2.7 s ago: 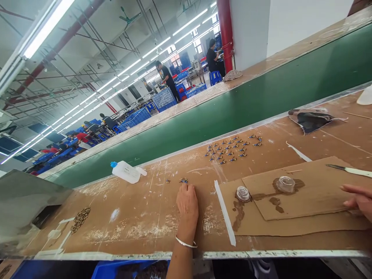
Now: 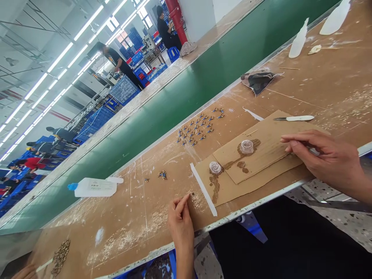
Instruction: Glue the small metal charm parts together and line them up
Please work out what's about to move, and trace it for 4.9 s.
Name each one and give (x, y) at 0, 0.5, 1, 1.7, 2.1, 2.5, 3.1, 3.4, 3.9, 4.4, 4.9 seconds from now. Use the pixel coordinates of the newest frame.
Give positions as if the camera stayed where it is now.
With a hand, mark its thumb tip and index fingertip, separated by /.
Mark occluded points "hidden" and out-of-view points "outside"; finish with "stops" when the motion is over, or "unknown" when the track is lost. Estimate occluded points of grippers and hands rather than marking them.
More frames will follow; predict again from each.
small gold metal charm body: (147, 180) (147, 180) (149, 184) (154, 194) (181, 182) (222, 148) (238, 137) (237, 138) (238, 138) (237, 137) (240, 137)
left hand: (185, 202)/(188, 196) (147, 187)/(147, 186) (146, 177)/(144, 179) (154, 196)/(150, 197) (183, 183)/(176, 182) (232, 146)/(218, 146) (249, 135)/(238, 136) (247, 135)/(237, 136) (248, 136)/(237, 136) (248, 135)/(235, 136) (252, 136)/(240, 135)

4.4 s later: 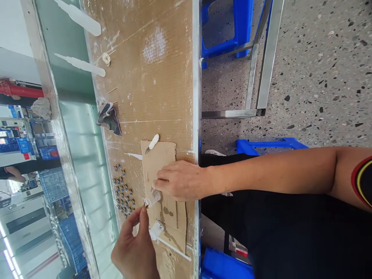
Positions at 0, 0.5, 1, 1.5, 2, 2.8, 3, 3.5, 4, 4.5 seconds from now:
small gold metal charm body: (145, 205) (146, 204) (146, 205) (141, 212) outside (170, 267) (170, 266) (170, 262) stops
left hand: (144, 210)/(140, 213) (145, 210)/(141, 212) (145, 210)/(142, 212) (142, 218)/(136, 222) outside (169, 275)/(174, 270) (168, 274)/(172, 270) (169, 271)/(173, 266) (170, 268)/(173, 265) (169, 266)/(173, 265)
right hand: (165, 187)/(160, 187) (166, 186)/(161, 186) (166, 187)/(160, 187) (163, 188)/(161, 187) (163, 190)/(159, 189) (162, 203)/(159, 200) (161, 203)/(159, 202) (162, 200)/(160, 197) (162, 199)/(161, 196) (164, 197)/(161, 193)

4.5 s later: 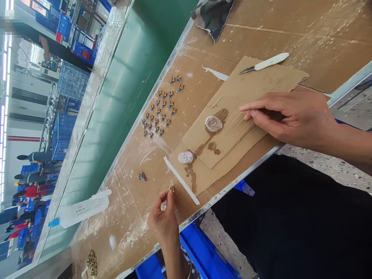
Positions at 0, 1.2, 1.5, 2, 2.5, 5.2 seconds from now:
small gold metal charm body: (172, 188) (174, 200) (199, 216) (214, 226) (216, 226) (224, 253)
left hand: (171, 191)/(170, 194) (173, 208)/(167, 206) (200, 230)/(195, 224) (213, 240)/(214, 235) (213, 237)/(217, 237) unknown
right hand: (254, 111)/(240, 112) (262, 125)/(247, 122) (220, 211)/(214, 213) (224, 228)/(218, 224) (225, 230)/(219, 226) (234, 253)/(224, 247)

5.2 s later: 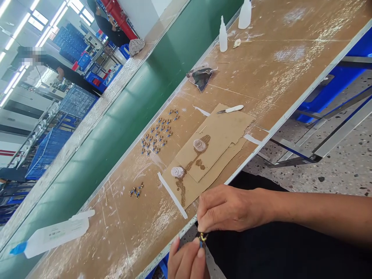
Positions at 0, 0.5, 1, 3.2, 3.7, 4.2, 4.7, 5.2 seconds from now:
small gold metal charm body: (202, 238) (196, 235) (197, 234) (200, 236) (200, 238) (197, 238) stops
right hand: (209, 235)/(202, 235) (202, 234)/(198, 234) (203, 231)/(199, 233) (203, 233)/(197, 233) (202, 233)/(196, 234) (199, 229)/(193, 230) (200, 235)/(195, 234) (202, 235)/(197, 236)

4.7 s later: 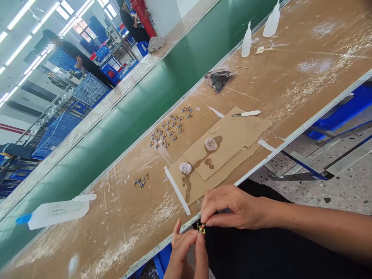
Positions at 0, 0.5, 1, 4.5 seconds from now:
small gold metal charm body: (201, 229) (204, 228) (164, 167) hidden
left hand: (195, 236)/(198, 234) (198, 236)/(206, 238) (163, 172)/(162, 172) (125, 233)/(128, 253)
right hand: (208, 227)/(202, 226) (211, 227)/(205, 228) (243, 131)/(234, 132) (236, 141)/(234, 137)

